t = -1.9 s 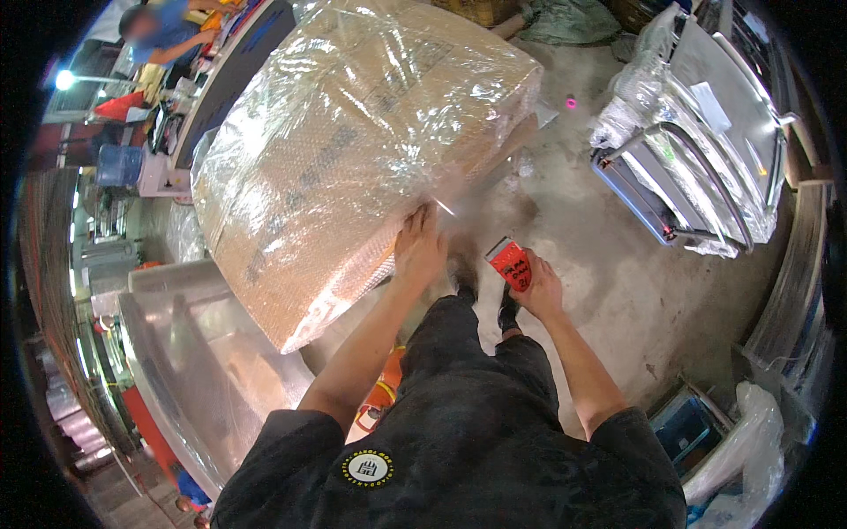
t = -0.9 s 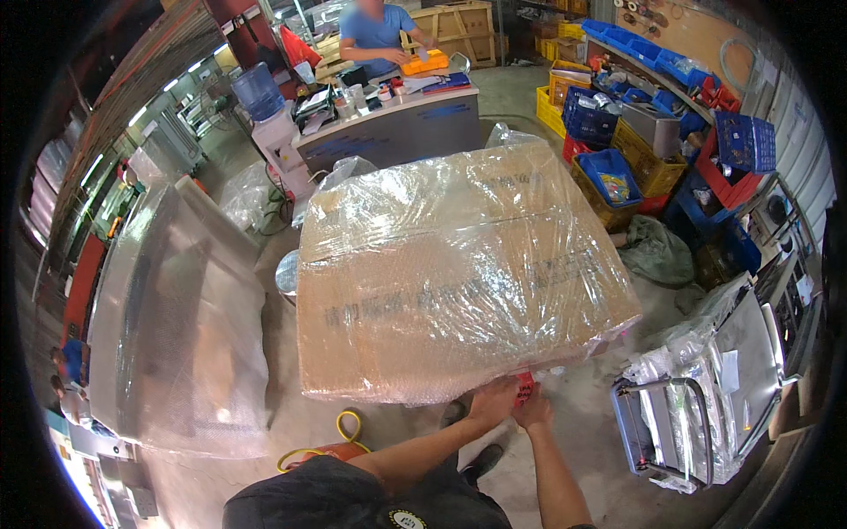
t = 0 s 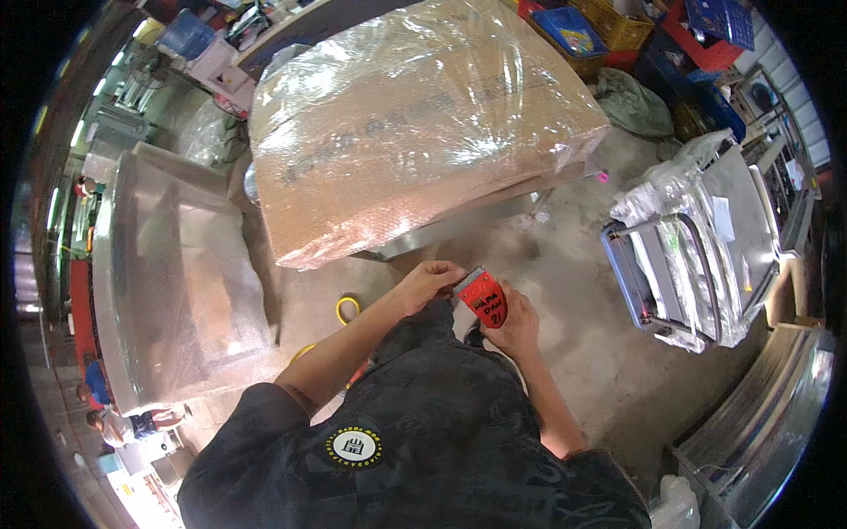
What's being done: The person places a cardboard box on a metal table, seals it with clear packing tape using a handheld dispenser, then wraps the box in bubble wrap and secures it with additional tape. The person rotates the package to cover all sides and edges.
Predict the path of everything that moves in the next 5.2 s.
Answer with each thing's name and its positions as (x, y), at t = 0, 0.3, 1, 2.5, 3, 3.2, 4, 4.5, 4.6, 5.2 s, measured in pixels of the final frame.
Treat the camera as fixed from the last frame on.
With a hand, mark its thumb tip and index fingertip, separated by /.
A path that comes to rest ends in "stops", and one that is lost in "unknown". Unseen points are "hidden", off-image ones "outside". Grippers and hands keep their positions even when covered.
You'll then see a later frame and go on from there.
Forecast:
red tape dispenser with clear tape roll: (483, 300) (448, 283) (443, 285) (506, 338) (549, 327) (565, 322) (573, 209) (547, 216) (545, 207) (623, 287)
clear bubble wrap sheet: (417, 132) (417, 132) (399, 134) (416, 123) (458, 117) (465, 124) (454, 104) (450, 107) (441, 104) (418, 111)
left hand: (460, 272)/(467, 276) (381, 207)/(379, 207) (398, 252)/(393, 224) (434, 246)/(428, 235) (557, 174)/(549, 167) (577, 247)/(573, 223) (545, 124)/(535, 107) (543, 196)/(556, 182) (545, 189)/(553, 178) (597, 212)/(593, 209)
right hand: (486, 318)/(501, 279) (447, 306)/(468, 261) (439, 303)/(456, 274) (501, 339)/(514, 334) (541, 339)/(567, 323) (554, 338)/(581, 317) (568, 229)/(596, 198) (546, 237)/(562, 213) (545, 225)/(556, 210) (622, 281)/(631, 271)

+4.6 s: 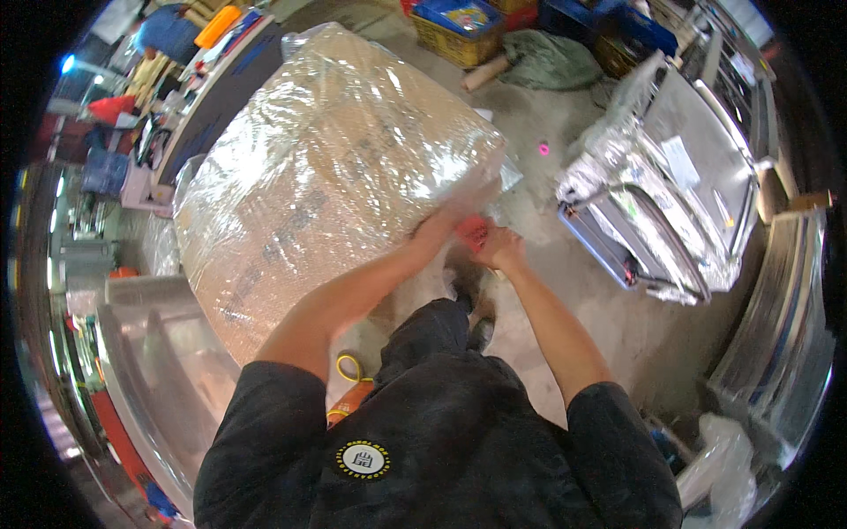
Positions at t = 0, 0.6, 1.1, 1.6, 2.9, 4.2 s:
red tape dispenser with clear tape roll: (475, 235) (582, 292) (546, 121) (513, 65) outside (273, 107)
clear bubble wrap sheet: (331, 179) (318, 187) (318, 187) (318, 187) (306, 171) (274, 117)
left hand: (463, 228)/(470, 208) (521, 241)/(521, 230) (471, 85)/(468, 80) (428, 57)/(419, 58) (300, 59)/(288, 70) (295, 31)/(292, 43)
right hand: (480, 256)/(489, 233) (578, 288)/(587, 269) (550, 124)/(554, 103) (512, 59)/(516, 53) outside (257, 66)/(248, 78)

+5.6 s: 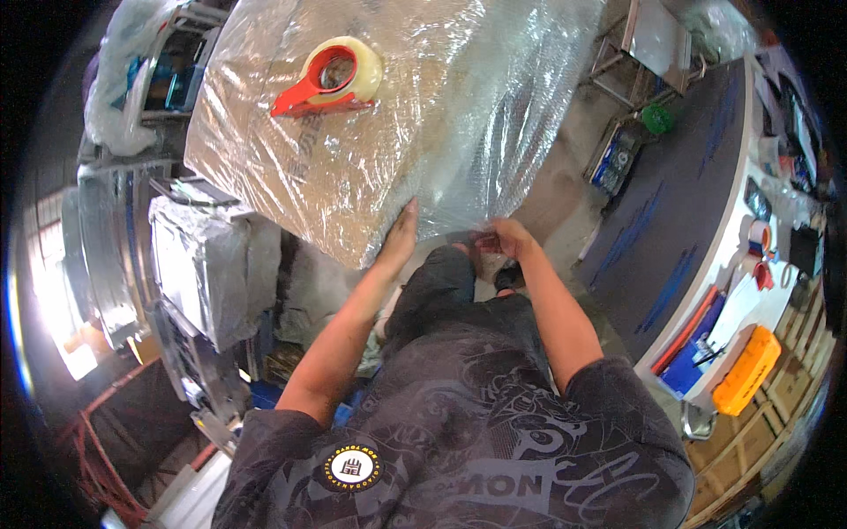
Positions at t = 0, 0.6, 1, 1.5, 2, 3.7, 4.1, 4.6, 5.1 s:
red tape dispenser with clear tape roll: (333, 78) (333, 78) (333, 78) (333, 78) (333, 78) (367, 177) (374, 175) (447, 221) (450, 217)
clear bubble wrap sheet: (390, 112) (362, 112) (338, 106) (334, 99) (347, 100) (333, 118) (327, 108) (344, 104) (365, 101)
left hand: (410, 204)/(416, 200) (423, 254)/(401, 226) (398, 217)/(369, 195) (399, 218)/(388, 220) (392, 223)/(385, 229) (377, 201)/(332, 191) (381, 202)/(344, 175) (375, 206)/(352, 178) (389, 222)/(367, 190)
right hand: (482, 215)/(475, 223) (456, 240)/(468, 246) (427, 237)/(451, 247) (413, 227)/(436, 221) (403, 184)/(388, 178) (354, 200)/(357, 146) (338, 193)/(362, 151) (457, 260)/(444, 199) (468, 240)/(450, 207)

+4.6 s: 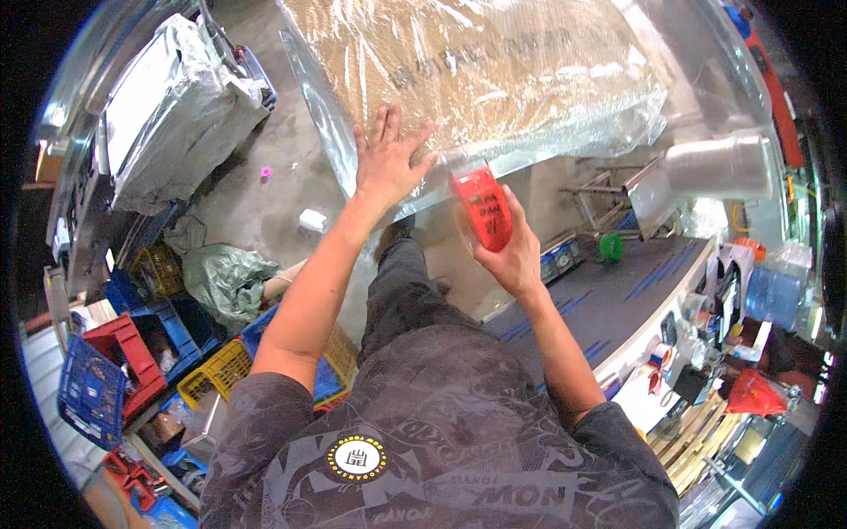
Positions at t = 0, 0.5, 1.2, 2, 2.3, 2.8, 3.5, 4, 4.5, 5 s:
red tape dispenser with clear tape roll: (483, 209) (448, 214) (553, 254) (531, 47) stops
clear bubble wrap sheet: (476, 73) (492, 85) (516, 72) (578, 49) (555, 64) (571, 67) (550, 85) (545, 83) (575, 68) (582, 58)
left hand: (431, 159)/(429, 124) (429, 179)/(437, 141) (475, 186)/(460, 174) (618, 175)/(619, 149) (619, 123)/(636, 110) (689, 154)/(693, 148) (625, 112)/(620, 110) (607, 107)/(606, 102) (641, 131)/(646, 129) (674, 116)/(680, 118)
right hand: (475, 243)/(503, 191) (453, 241)/(458, 206) (551, 271)/(572, 242) (645, 163)/(664, 163) (618, 141)/(628, 135) (625, 147)/(636, 137) (605, 147)/(621, 153) (613, 159)/(611, 154) (613, 170)/(612, 163) (588, 151)/(613, 125)

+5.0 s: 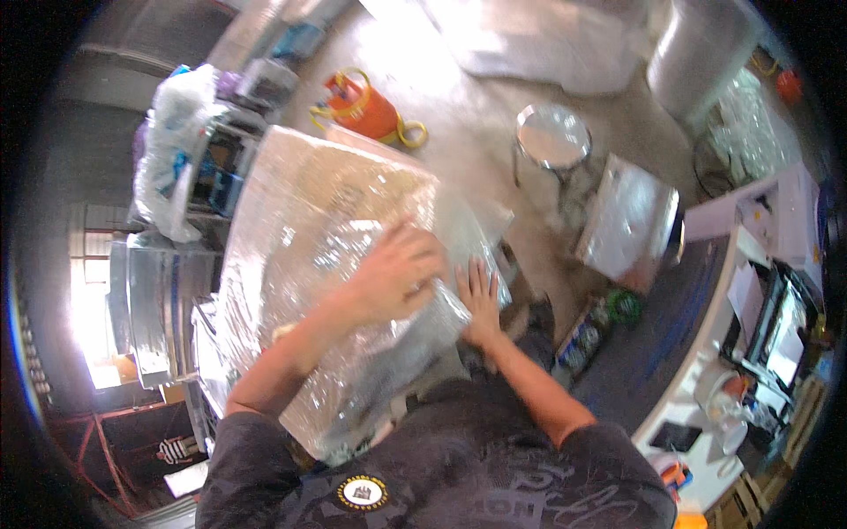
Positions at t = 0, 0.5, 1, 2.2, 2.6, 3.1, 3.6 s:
clear bubble wrap sheet: (351, 271) (346, 261) (355, 273) (365, 272) (337, 273) (317, 299) (312, 291)
left hand: (425, 286)/(438, 276) (484, 262)/(489, 255) (472, 288)/(483, 275) (435, 282)/(434, 272) (444, 289)/(443, 276) (461, 296)/(457, 292) (441, 271)/(433, 272)
right hand: (460, 312)/(460, 267) (429, 290)/(436, 273) (423, 292)/(434, 272) (498, 308)/(493, 310) (475, 277)/(474, 284) (482, 207)/(484, 195) (476, 230)/(463, 223)

